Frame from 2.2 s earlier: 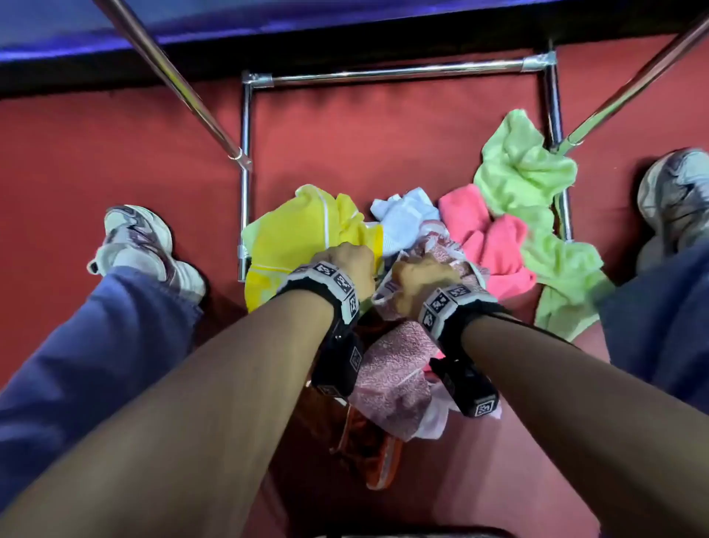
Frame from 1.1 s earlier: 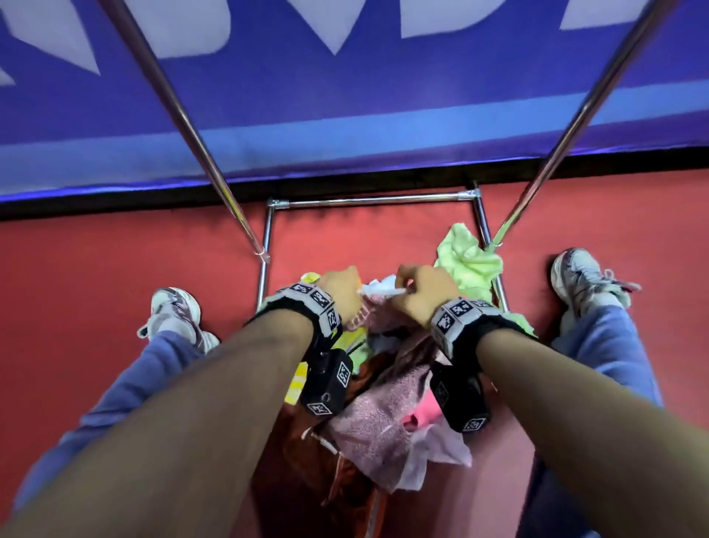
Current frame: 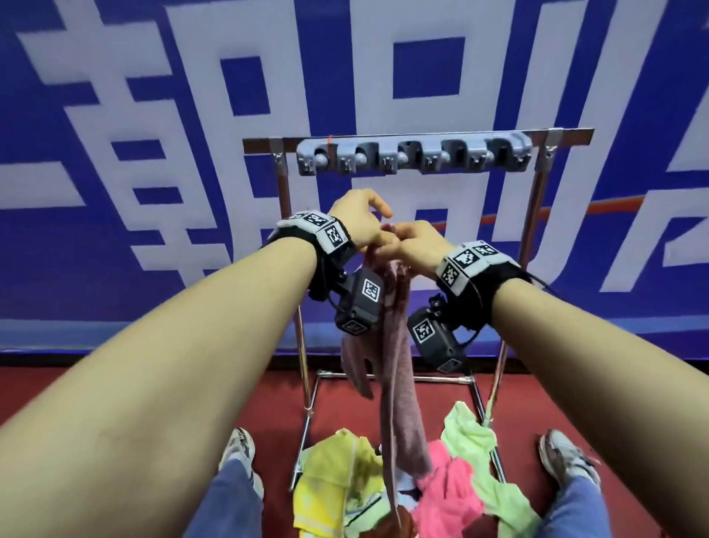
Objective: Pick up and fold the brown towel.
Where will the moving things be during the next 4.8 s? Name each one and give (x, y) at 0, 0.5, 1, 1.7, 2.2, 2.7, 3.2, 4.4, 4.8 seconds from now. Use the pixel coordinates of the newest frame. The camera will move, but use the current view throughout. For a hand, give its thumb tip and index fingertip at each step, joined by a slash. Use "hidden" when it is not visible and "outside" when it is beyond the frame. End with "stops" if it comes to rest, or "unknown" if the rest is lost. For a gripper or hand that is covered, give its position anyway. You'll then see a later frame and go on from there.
pinkish-brown towel with leaf-pattern border: (395, 355) (392, 352) (398, 389) (393, 416) (391, 434) (388, 443) (389, 458) (393, 458) (400, 458)
left hand: (396, 244)/(389, 219) (387, 321)/(380, 317) (325, 322)/(319, 327) (318, 336)/(322, 344) (314, 327)/(309, 332) (360, 357)/(366, 324) (365, 374)/(385, 341) (360, 382)/(373, 374) (368, 387)/(350, 396)
right hand: (378, 259)/(374, 251) (398, 245)/(402, 250) (453, 275)/(455, 274) (452, 321)/(453, 323) (425, 357)/(428, 355) (378, 372)/(377, 365) (382, 373)/(400, 353) (409, 366)/(430, 369) (423, 367)/(447, 368)

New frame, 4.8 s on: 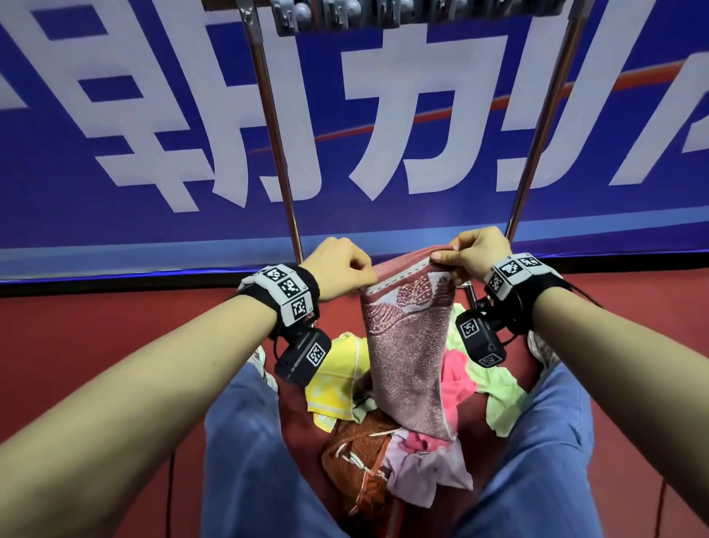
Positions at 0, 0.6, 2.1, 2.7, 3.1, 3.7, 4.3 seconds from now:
pinkish-brown towel with leaf-pattern border: (408, 342) (403, 255) (395, 338) (394, 338) (399, 332) (399, 262) (389, 289)
left hand: (374, 278)/(356, 288) (361, 110)/(359, 89) (366, 263)/(384, 263) (365, 267)/(379, 267) (369, 284)/(376, 263) (408, 132)/(404, 129) (370, 194)/(369, 185)
right hand: (430, 258)/(456, 256) (458, 94)/(480, 106) (388, 291)/(395, 280) (379, 290)/(391, 279) (405, 275)/(410, 266) (450, 123)/(456, 113) (391, 213)/(402, 206)

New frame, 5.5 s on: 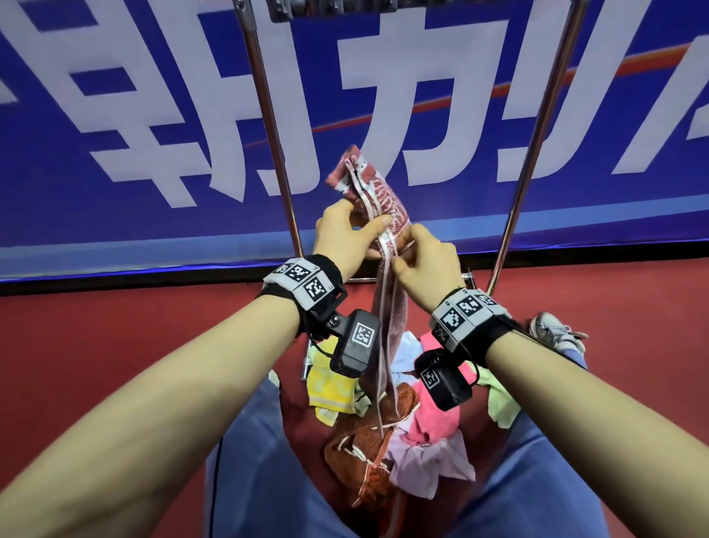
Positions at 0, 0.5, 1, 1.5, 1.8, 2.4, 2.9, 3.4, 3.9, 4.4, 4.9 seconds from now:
pinkish-brown towel with leaf-pattern border: (388, 288) (392, 295) (394, 309) (395, 311) (401, 332) (402, 328) (402, 326) (408, 324) (408, 317) (420, 300) (421, 295)
left hand: (387, 217)/(376, 216) (384, 226)/(376, 208) (388, 233)/(385, 217) (387, 281)/(408, 255) (398, 254)/(405, 258) (388, 228)/(396, 237) (397, 229)/(392, 237) (391, 222)/(394, 228) (393, 232)/(386, 222) (411, 249)/(404, 247) (408, 249)/(413, 241)
right hand: (398, 261)/(400, 251) (398, 255)/(395, 227) (401, 270)/(395, 240) (408, 222)/(404, 196) (406, 230)/(411, 224) (404, 238)/(410, 228) (407, 232)/(412, 220) (407, 229)/(415, 221) (406, 213)/(395, 191) (415, 195)/(402, 181) (407, 195)/(416, 159)

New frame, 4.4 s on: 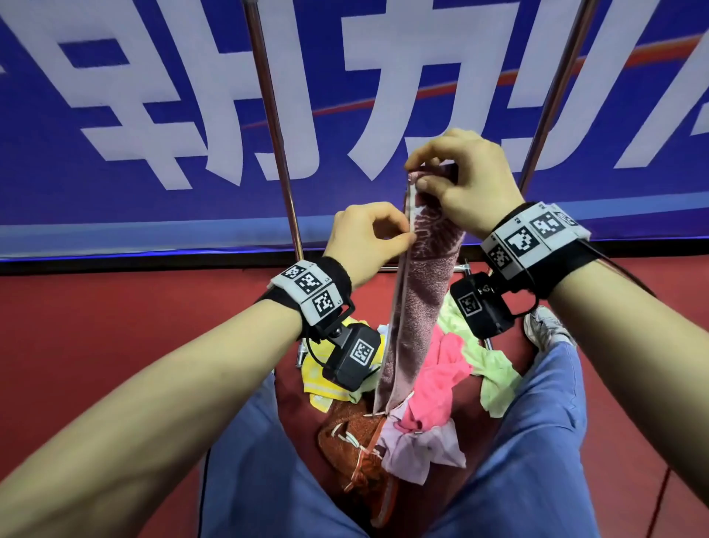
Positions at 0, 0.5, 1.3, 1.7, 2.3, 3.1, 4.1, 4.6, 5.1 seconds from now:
pinkish-brown towel with leaf-pattern border: (421, 288) (422, 283) (410, 276) (398, 272) (394, 265) (398, 232) (420, 273) (404, 239) (397, 223)
left hand: (413, 236)/(407, 234) (410, 236)/(415, 228) (390, 231)/(392, 216) (390, 235)/(390, 207) (385, 226)/(373, 207) (397, 223)/(383, 192) (403, 273)/(409, 261) (397, 256)/(398, 219) (395, 253)/(392, 212)
right hand: (420, 180)/(407, 165) (411, 180)/(421, 142) (412, 213)/(433, 197) (396, 250)/(411, 244) (408, 241)/(411, 229) (402, 245)/(403, 238) (413, 222)/(412, 220) (399, 263)/(417, 262) (409, 258)/(411, 248)

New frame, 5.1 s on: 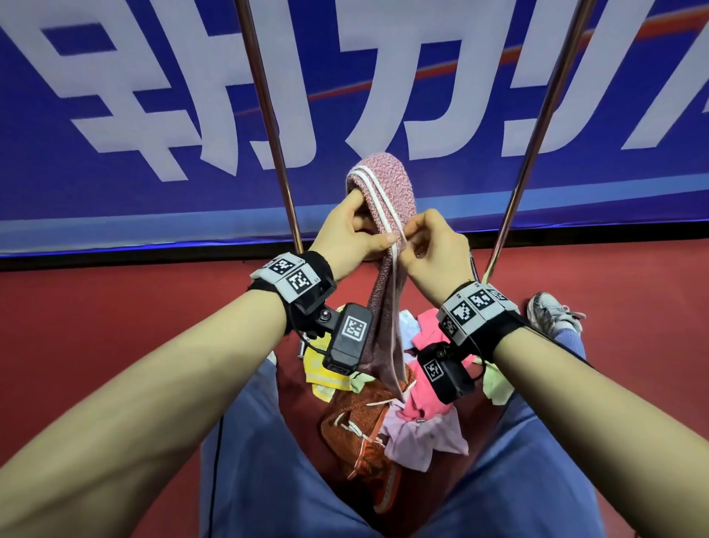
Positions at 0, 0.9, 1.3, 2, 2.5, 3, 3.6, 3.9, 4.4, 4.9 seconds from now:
pinkish-brown towel with leaf-pattern border: (394, 211) (391, 196) (383, 192) (403, 221) (420, 227) (379, 199) (361, 197) (362, 192) (368, 181) (362, 189)
left hand: (393, 242)/(389, 199) (392, 252)/(392, 200) (396, 240)/(383, 195) (390, 229)/(388, 194) (408, 269)/(407, 207) (387, 245)/(374, 188) (380, 232)/(351, 190) (380, 230)/(358, 187) (400, 234)/(368, 184) (394, 231)/(364, 191)
right hand: (408, 247)/(409, 236) (396, 255)/(407, 237) (398, 256)/(397, 241) (404, 233)/(407, 221) (413, 205)/(425, 188) (402, 265)/(413, 252) (416, 255)/(413, 240) (386, 270)/(394, 259) (402, 259)/(408, 247) (400, 262)/(403, 252)

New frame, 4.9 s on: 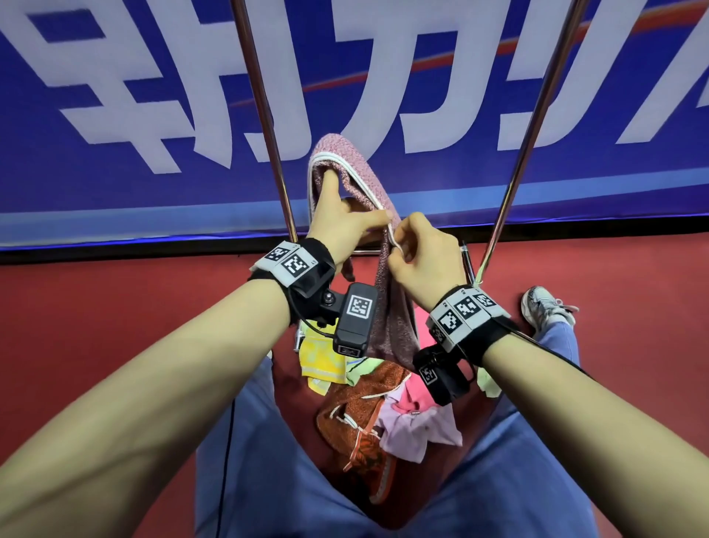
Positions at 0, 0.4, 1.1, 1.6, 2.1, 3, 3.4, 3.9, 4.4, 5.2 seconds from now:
pinkish-brown towel with leaf-pattern border: (357, 180) (373, 199) (401, 240) (377, 189) (357, 184) (351, 183) (344, 184) (335, 188) (341, 198) (334, 198)
left hand: (389, 222)/(359, 182) (368, 210)/(365, 184) (394, 258)/(404, 228) (393, 236)/(384, 204) (378, 230)/(359, 205) (374, 209)/(353, 188) (368, 206)/(349, 189) (342, 196)/(319, 182) (335, 193)/(307, 186) (325, 198)/(312, 189)
right hand: (395, 253)/(398, 243) (392, 235)/(391, 235) (405, 221)/(412, 206) (380, 260)/(406, 240) (400, 250)/(404, 231) (400, 282)/(409, 262) (417, 275)/(423, 259) (415, 273)/(424, 271) (400, 284)/(405, 266) (428, 280)/(418, 270)

